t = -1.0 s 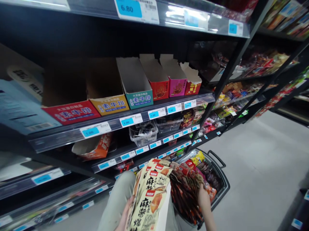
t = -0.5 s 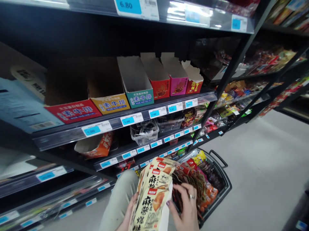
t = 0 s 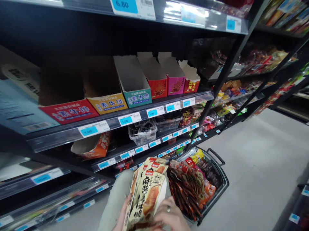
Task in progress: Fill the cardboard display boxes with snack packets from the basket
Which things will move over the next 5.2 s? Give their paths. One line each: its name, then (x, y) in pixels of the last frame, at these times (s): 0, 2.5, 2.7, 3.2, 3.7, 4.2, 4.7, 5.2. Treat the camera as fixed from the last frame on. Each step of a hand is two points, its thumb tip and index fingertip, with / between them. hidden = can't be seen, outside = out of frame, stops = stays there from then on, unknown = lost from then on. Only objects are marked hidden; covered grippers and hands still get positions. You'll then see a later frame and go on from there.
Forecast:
cream sesame snack packet: hidden (207, 186) (212, 178) (197, 181) (196, 181) hidden hidden hidden
cream sesame snack packet: hidden (144, 208) (143, 207) (144, 206) (147, 206) (164, 188) (217, 187) (200, 184)
left hand: (134, 192)/(148, 192) (135, 194)/(141, 198) (135, 194)/(137, 197) (135, 193)/(141, 198) (138, 192)/(146, 194) (136, 193)/(142, 197) stops
right hand: outside/(150, 230) (212, 173)/(212, 175) (219, 180)/(222, 179) (205, 185)/(200, 181) (154, 191)/(158, 182) (181, 184)/(181, 188) (224, 181)/(228, 179) (206, 187)/(203, 186)

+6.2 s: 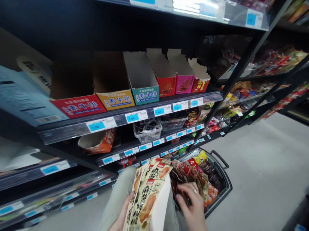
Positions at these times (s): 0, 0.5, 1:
white display box of cream snack packets: (150, 195) (145, 196) (143, 197)
cream sesame snack packet: (146, 203) (144, 210) (156, 211)
left hand: (138, 191)/(146, 196) (138, 198)/(138, 197) (135, 195)/(143, 194)
right hand: (180, 192)/(177, 186) (149, 198)/(155, 197) (182, 200)/(176, 201)

